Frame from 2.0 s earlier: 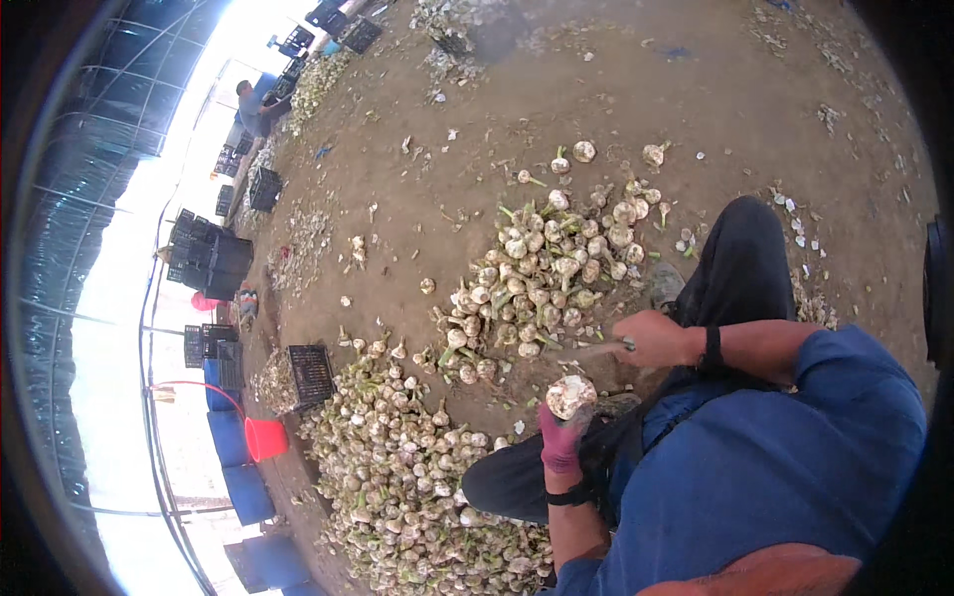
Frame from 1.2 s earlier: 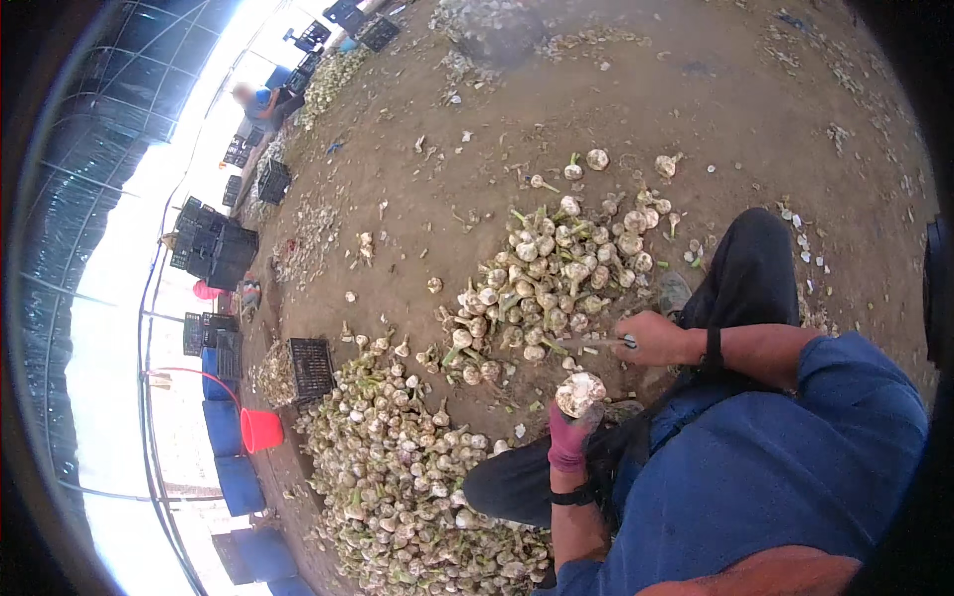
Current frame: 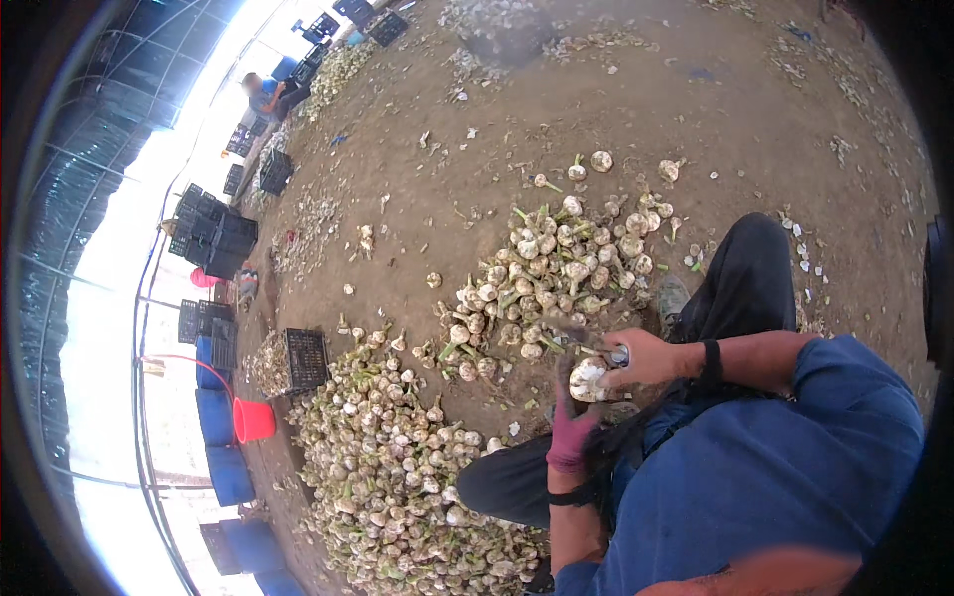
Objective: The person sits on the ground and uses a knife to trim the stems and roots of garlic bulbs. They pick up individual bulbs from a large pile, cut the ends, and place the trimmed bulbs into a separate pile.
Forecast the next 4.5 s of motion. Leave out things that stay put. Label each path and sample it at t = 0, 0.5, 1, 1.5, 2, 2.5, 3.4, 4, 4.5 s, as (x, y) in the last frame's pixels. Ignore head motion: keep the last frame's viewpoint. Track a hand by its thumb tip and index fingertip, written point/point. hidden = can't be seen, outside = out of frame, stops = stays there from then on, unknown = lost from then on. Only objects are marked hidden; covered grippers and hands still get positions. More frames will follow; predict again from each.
knife: (584, 346) (599, 360) (606, 326) (616, 328) (634, 334) (607, 296) (600, 399) (601, 322) (585, 332)
garlic bulb: (589, 380) (602, 397) (546, 397) hidden hidden hidden hidden hidden hidden
garlic bulb: hidden hidden hidden hidden (519, 339) (571, 322) (585, 371) (592, 386) (598, 379)
left hand: (602, 394)/(582, 359) (596, 386)/(600, 377) (508, 404)/(505, 382) (475, 366)/(477, 365) (522, 344)/(512, 347) (559, 348)/(565, 335) (599, 387)/(597, 374) (611, 398)/(602, 375) (620, 384)/(583, 354)
right hand: (604, 382)/(600, 361) (623, 371)/(628, 358) (635, 338)/(644, 329) (639, 341)/(650, 331) (648, 345)/(659, 334) (616, 315)/(621, 322) (630, 397)/(632, 370) (633, 334)/(644, 326) (602, 374)/(607, 355)

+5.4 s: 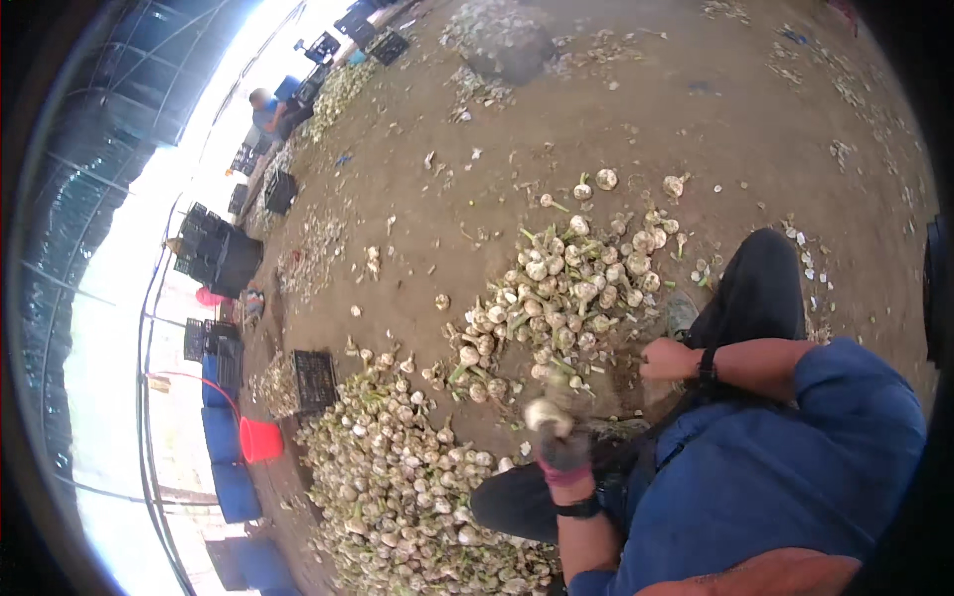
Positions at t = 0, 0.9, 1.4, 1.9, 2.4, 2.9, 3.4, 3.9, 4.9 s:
knife: (619, 355) (634, 362) (614, 354) (603, 376) (606, 388) (597, 344) (611, 420) (603, 389) (633, 366)
garlic bulb: (541, 372) (553, 367) (565, 376) (610, 397) (614, 401) (602, 397) (600, 397) (599, 418) hidden
left hand: (535, 426)/(540, 397) (565, 374)/(541, 372) (558, 368)/(564, 366) (610, 397)/(602, 379) (608, 404)/(609, 390) (625, 407)/(604, 381) (620, 411)/(606, 393) (620, 421)/(618, 411) (451, 398)/(453, 391)
right hand: (639, 372)/(653, 363) (652, 373)/(666, 365) (625, 364)/(637, 358) (629, 373)/(636, 361) (627, 409)/(624, 381) (613, 383)/(608, 374) (642, 417)/(642, 392) (643, 385)/(645, 371) (653, 369)/(660, 360)

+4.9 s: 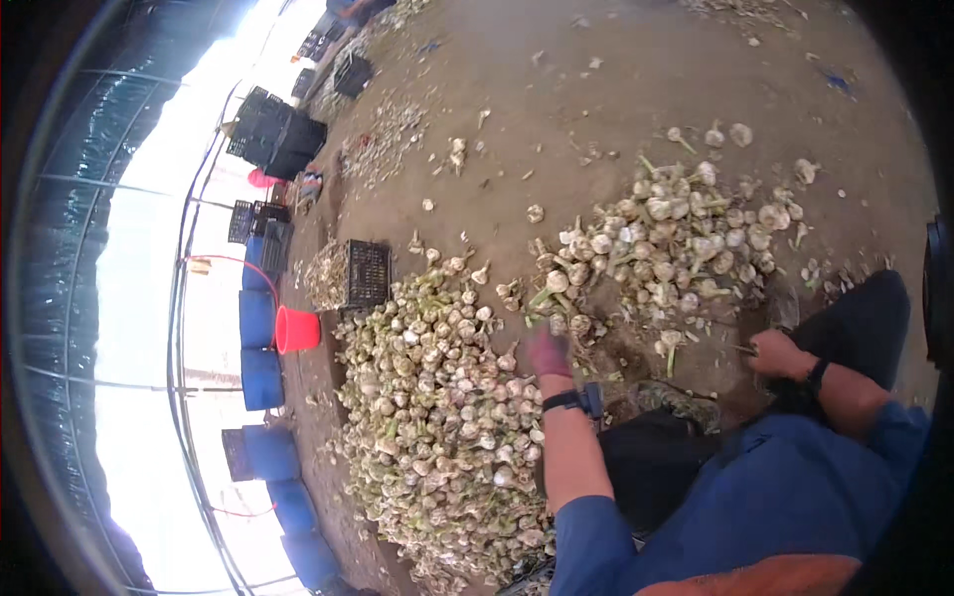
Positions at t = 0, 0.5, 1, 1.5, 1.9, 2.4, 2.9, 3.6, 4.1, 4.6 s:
knife: (730, 347) (730, 356) (713, 346) (722, 356) (734, 320) (740, 319) (719, 410) (711, 405) (690, 389) (731, 325)
garlic bulb: (580, 323) (590, 330) (662, 337) (714, 376) (695, 396) (725, 378) (708, 378) (698, 388) (688, 395) (471, 347)
left hand: (533, 328)/(534, 320) (602, 326)/(581, 331) (648, 329)/(657, 326) (717, 388)/(719, 365) (699, 389)/(701, 368) (740, 397)/(719, 351) (726, 398)/(715, 372) (714, 413)/(708, 388) (713, 406)/(705, 397) (465, 370)/(487, 342)
right hand: (749, 359)/(756, 351) (750, 372)/(760, 363) (734, 365)/(742, 356) (745, 370)/(750, 362) (748, 357)/(758, 348) (743, 373)/(732, 353) (753, 410)/(757, 387) (741, 408)/(746, 383) (730, 382)/(737, 371) (745, 349)/(753, 341)

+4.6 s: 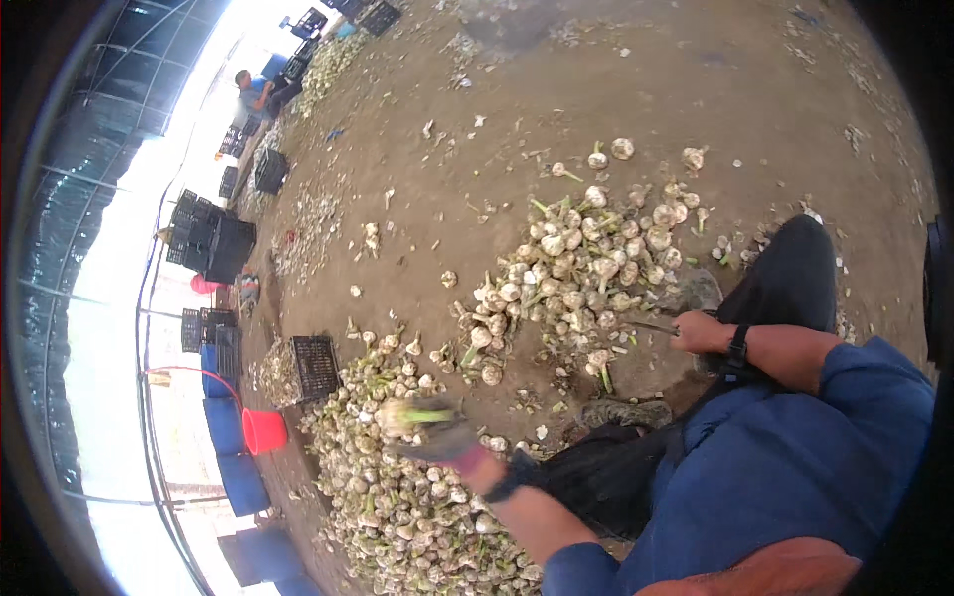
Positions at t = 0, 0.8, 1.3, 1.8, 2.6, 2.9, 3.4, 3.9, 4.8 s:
knife: (650, 326) (661, 345) (649, 348) (620, 324) (636, 410) (629, 402) (625, 339) (643, 347) (641, 340)
garlic bulb: (480, 337) (476, 334) (519, 346) (626, 363) (629, 390) (635, 402) (663, 396) (615, 408) hidden
left hand: (399, 438)/(411, 410) (495, 353)/(473, 350) (544, 353)/(532, 352) (641, 376)/(629, 356) (637, 400)/(626, 385) (646, 413)/(638, 402) (666, 400)/(639, 371) (607, 399)/(601, 383) (481, 387)/(477, 378)
right hand: (670, 343)/(678, 333) (679, 358)/(689, 350) (664, 353)/(670, 342) (636, 352)/(634, 344) (667, 404)/(667, 380) (658, 386)/(664, 368) (650, 379)/(648, 357) (656, 362)/(661, 354) (670, 352)/(677, 342)

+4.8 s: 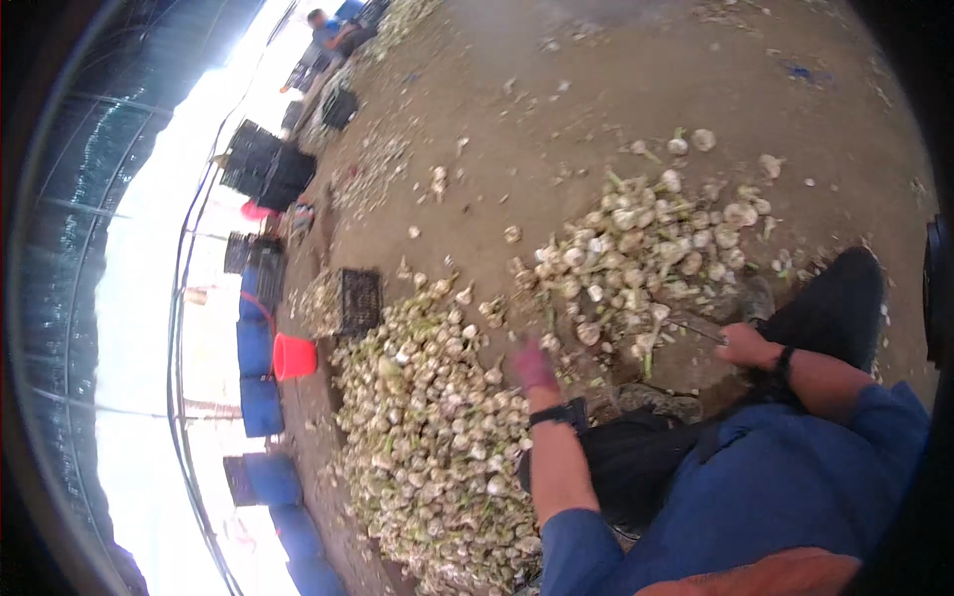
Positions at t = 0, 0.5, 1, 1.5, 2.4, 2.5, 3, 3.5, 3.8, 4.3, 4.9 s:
knife: (698, 331) (720, 345) (687, 340) (694, 345) (702, 304) (696, 323) (695, 391) (721, 326) (724, 311) (706, 326) (720, 323)
garlic bulb: (589, 332) (593, 331) (618, 365) (682, 384) (711, 361) (702, 368) (681, 361) (721, 403) (582, 355) hidden hidden
left hand: (535, 340)/(532, 330) (607, 340)/(602, 330) (626, 339)/(623, 337) (685, 362)/(685, 352) (718, 377)/(702, 342) (714, 381)/(695, 346) (697, 384)/(683, 357) (724, 400)/(721, 378) (551, 365)/(563, 346) (621, 346)/(608, 338) (659, 329)/(640, 315)
right hand: (721, 350)/(729, 342) (733, 361)/(745, 353) (714, 355)/(721, 347) (716, 360)/(719, 350) (713, 354)/(712, 328) (711, 360)/(709, 340) (726, 396)/(729, 372) (736, 354)/(744, 341) (736, 331)/(744, 324) (730, 344)/(740, 337) (725, 340)/(735, 333)

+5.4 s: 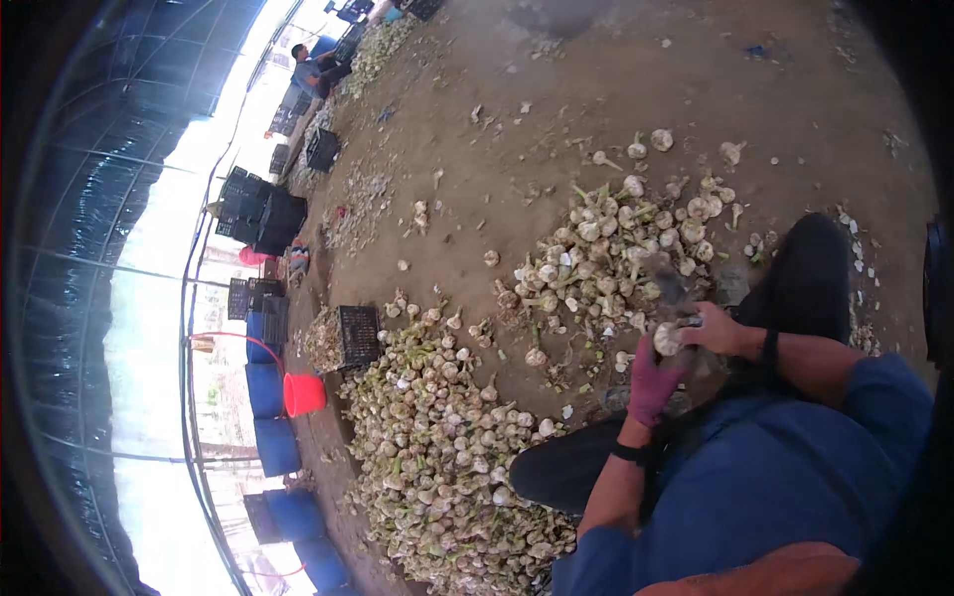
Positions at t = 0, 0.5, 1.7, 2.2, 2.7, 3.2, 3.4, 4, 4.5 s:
knife: (671, 291) (657, 373) (665, 330) (661, 348) (671, 305) (688, 318) (683, 314) (683, 316) (667, 379)
garlic bulb: (669, 338) (645, 359) (666, 362) (662, 385) (396, 404) hidden hidden hidden hidden
garlic bulb: hidden hidden hidden hidden hidden (618, 312) (618, 314) (663, 334) (650, 352)
left hand: (687, 356)/(667, 326) (663, 379)/(657, 359) (679, 380)/(657, 343) (666, 368)/(668, 361) (426, 405)/(434, 385) (637, 333)/(631, 325) (622, 325)/(624, 319) (683, 352)/(668, 326) (666, 373)/(662, 356)
right hand: (676, 335)/(670, 324) (687, 378)/(694, 359) (673, 371)/(670, 338) (685, 361)/(693, 349) (691, 325)/(701, 316) (705, 335)/(715, 326) (698, 331)/(710, 324) (681, 338)/(688, 331) (699, 383)/(702, 354)

